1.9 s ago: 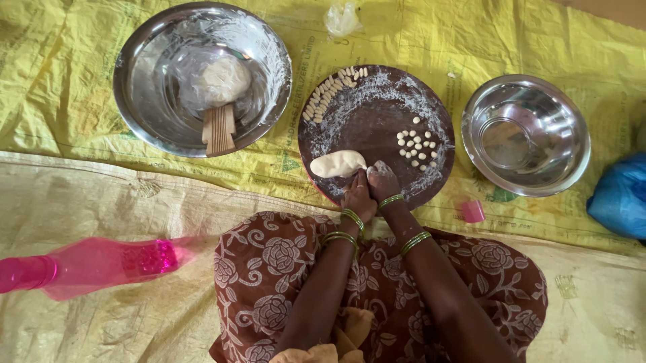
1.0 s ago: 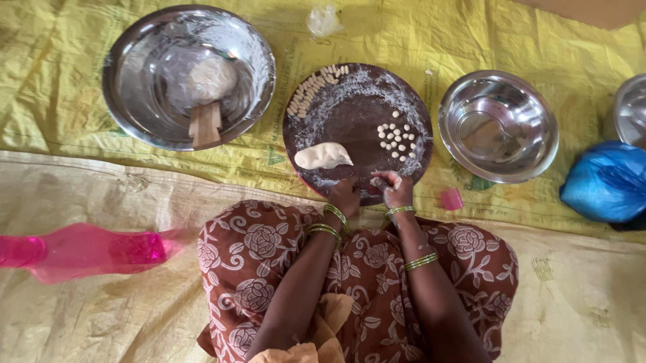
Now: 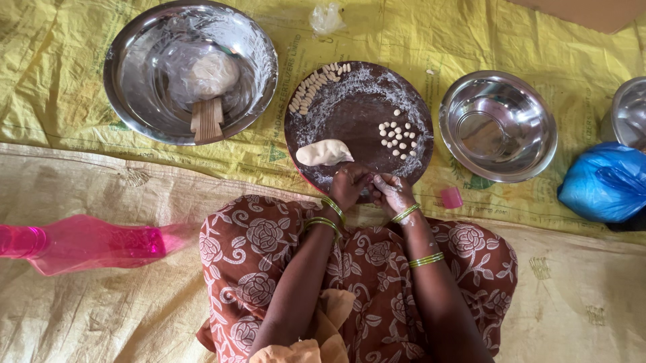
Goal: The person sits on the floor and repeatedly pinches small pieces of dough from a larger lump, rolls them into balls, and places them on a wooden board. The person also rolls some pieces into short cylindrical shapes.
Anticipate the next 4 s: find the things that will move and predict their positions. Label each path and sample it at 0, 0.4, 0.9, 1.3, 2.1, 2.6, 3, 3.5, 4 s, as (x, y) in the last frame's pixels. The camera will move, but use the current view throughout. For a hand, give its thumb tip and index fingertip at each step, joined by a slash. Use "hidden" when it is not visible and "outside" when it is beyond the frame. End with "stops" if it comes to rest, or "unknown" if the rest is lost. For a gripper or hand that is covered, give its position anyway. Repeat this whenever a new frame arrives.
left hand: (367, 176)/(371, 175) (351, 165)/(347, 165) (352, 167)/(346, 171) (364, 175)/(363, 173) (359, 173)/(355, 170) stops
right hand: (375, 176)/(372, 181) (367, 181)/(363, 186) (372, 179)/(372, 170) (378, 175)/(378, 169) (385, 171)/(377, 175) (380, 175)/(374, 176) (368, 183)/(368, 180) (379, 172)/(372, 181) (374, 175)/(374, 180)

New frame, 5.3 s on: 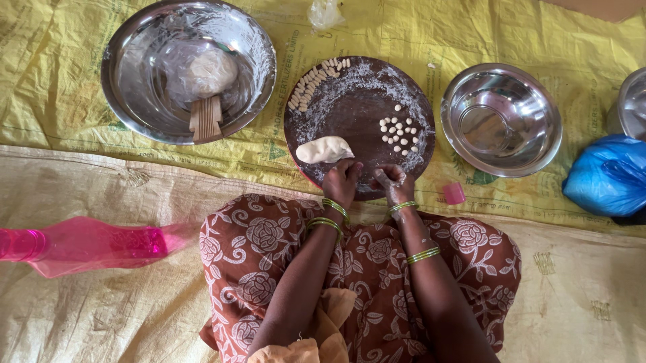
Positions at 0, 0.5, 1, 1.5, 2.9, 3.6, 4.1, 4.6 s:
small white dough ball: (378, 172) (378, 175) (383, 170) (387, 169) (387, 172) (387, 156) stops
left hand: (359, 165)/(358, 164) (366, 171)/(356, 170) (364, 168)/(356, 166) (312, 148)/(320, 152) (359, 180)/(354, 174) (351, 176)/(349, 168) (350, 162)/(347, 160) (345, 156)/(346, 155)
right hand: (378, 171)/(377, 169) (377, 174)/(377, 170) (383, 169)/(379, 170) (391, 167)/(386, 161) (383, 172)/(380, 168) (353, 158)/(358, 148) (351, 155)/(356, 151) (354, 164)/(356, 163)

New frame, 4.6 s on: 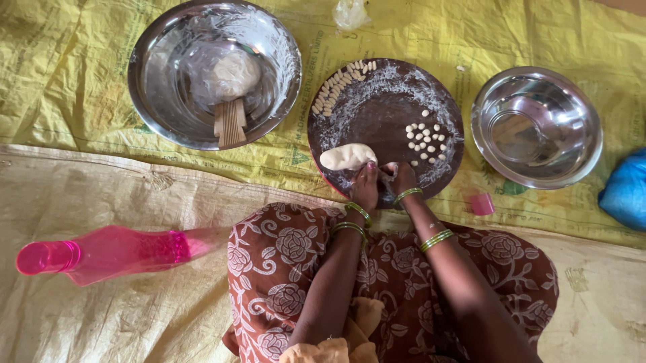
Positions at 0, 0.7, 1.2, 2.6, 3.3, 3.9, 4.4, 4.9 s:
small white dough ball: (385, 171) (405, 183) (402, 186) (398, 185) (390, 188) (398, 182) stops
left hand: (371, 164)/(371, 162) (370, 170)/(373, 175) (374, 174)/(376, 184) (394, 190)/(388, 182) (386, 180)/(379, 178) (368, 170)/(364, 174) stops
right hand: (379, 172)/(381, 171) (405, 190)/(402, 180) (399, 185)/(401, 189) (399, 182)/(398, 184) (391, 189)/(393, 181) (397, 185)/(395, 178) stops

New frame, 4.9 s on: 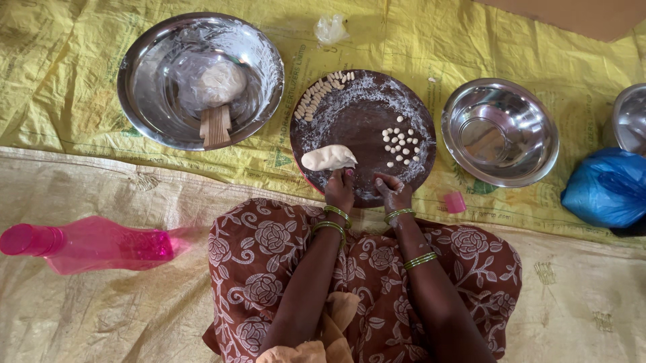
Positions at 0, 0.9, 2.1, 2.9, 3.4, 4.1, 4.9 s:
small white dough ball: (378, 180) (381, 182) (376, 186) (376, 187) (378, 191) (396, 160) (396, 160)
left hand: (350, 169)/(347, 175) (349, 170)/(346, 175) (350, 172)/(348, 174) (352, 171)/(349, 175) (355, 175)/(350, 176) (353, 184)/(345, 177) (356, 180)/(350, 165)
right hand: (377, 181)/(375, 177) (379, 180)/(376, 182) (376, 185)/(374, 181) (375, 188)/(374, 184) (377, 190)/(376, 186) (359, 192)/(357, 181) (353, 160)/(358, 153)

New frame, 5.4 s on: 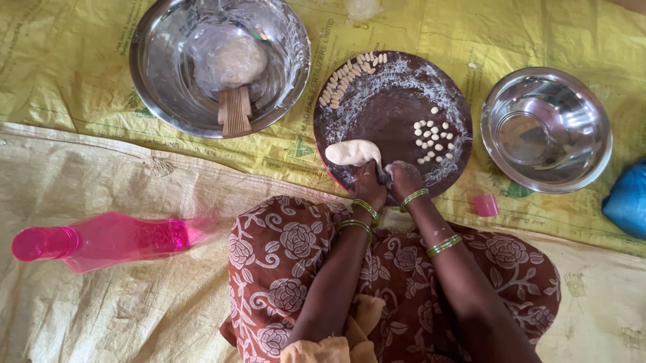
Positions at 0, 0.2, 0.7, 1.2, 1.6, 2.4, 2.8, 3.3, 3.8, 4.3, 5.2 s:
small white dough ball: (389, 169) (398, 185) (395, 184) (393, 182) (392, 180) (391, 181) (397, 183) (394, 185) (381, 193) (389, 184) (402, 179)
left hand: (381, 185)/(373, 159) (377, 186)/(373, 163) (383, 183)/(382, 176) (395, 188)/(392, 175) (390, 179)/(385, 175) (386, 176)/(380, 175) (388, 180)/(385, 175) (391, 180)/(388, 176) (368, 168)/(364, 173) (376, 169)/(368, 173) (375, 170)/(369, 172)
right hand: (392, 181)/(389, 177) (398, 189)/(397, 184) (393, 183)/(396, 177) (397, 178)/(393, 186) (401, 174)/(396, 180) (390, 185)/(391, 173) (396, 181)/(396, 176) (397, 180)/(389, 186) (383, 192)/(377, 198) (387, 189)/(385, 177) (401, 176)/(395, 180)

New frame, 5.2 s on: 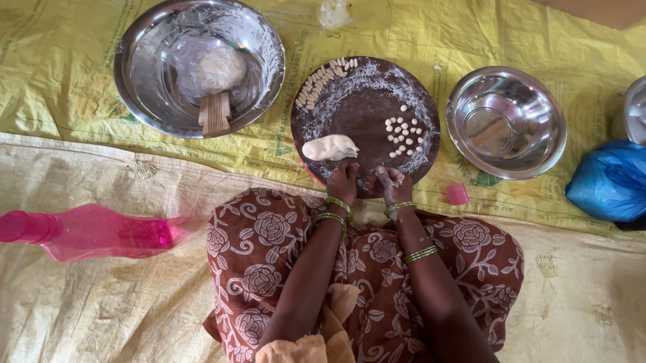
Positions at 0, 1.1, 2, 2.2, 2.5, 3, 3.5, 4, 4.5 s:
small white dough ball: (380, 171) (374, 174) (375, 172) (376, 171) (379, 173) (379, 176) (379, 177) (382, 170) (390, 145)
right hand: (378, 168)/(373, 173) (375, 170)/(368, 171) (374, 173)/(372, 166) (374, 172)/(373, 166) (380, 166)/(370, 173) (384, 165)/(373, 176) (379, 178)/(375, 170) (383, 169)/(380, 165) (382, 144)/(386, 138)

